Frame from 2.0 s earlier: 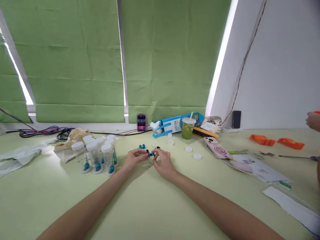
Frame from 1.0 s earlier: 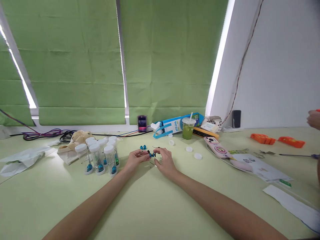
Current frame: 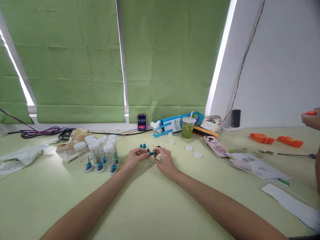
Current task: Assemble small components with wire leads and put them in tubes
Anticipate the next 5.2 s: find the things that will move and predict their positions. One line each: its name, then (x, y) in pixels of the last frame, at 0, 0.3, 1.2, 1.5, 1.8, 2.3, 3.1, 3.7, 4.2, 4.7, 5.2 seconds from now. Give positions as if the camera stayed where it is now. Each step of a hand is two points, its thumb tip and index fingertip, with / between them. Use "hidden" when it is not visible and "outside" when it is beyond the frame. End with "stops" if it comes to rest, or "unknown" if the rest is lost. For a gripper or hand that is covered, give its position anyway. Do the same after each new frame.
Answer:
blue component with wire leads: (151, 153) (151, 154) (152, 154) (151, 154) (152, 154) (152, 154) (151, 154) (153, 155) (159, 155) (164, 164) (167, 168)
left hand: (149, 154)/(148, 152) (149, 154)/(148, 152) (149, 154)/(148, 152) (149, 154)/(148, 152) (149, 154)/(148, 152) (149, 154)/(148, 152) (149, 154)/(148, 151) (152, 155)/(148, 152) (144, 150)/(148, 140) (129, 135)/(127, 131) (130, 137)/(128, 134)
right hand: (157, 158)/(153, 151) (157, 158)/(153, 151) (156, 158)/(152, 151) (156, 158)/(153, 152) (156, 158)/(153, 152) (156, 158)/(153, 155) (156, 155)/(153, 152) (154, 157)/(152, 154) (162, 156)/(155, 153) (167, 167)/(163, 163) (167, 168)/(165, 169)

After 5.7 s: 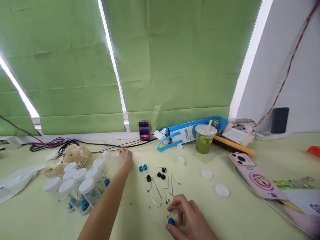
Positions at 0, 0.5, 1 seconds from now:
blue component with wire leads: (171, 222) (171, 225) (163, 215)
clear plastic tube: (117, 154) (119, 172) (126, 233)
left hand: (132, 154)/(131, 149) (147, 141)/(152, 136) (140, 225)/(136, 190)
right hand: (173, 227)/(170, 209) (166, 218)/(160, 212) (170, 193)/(161, 190)

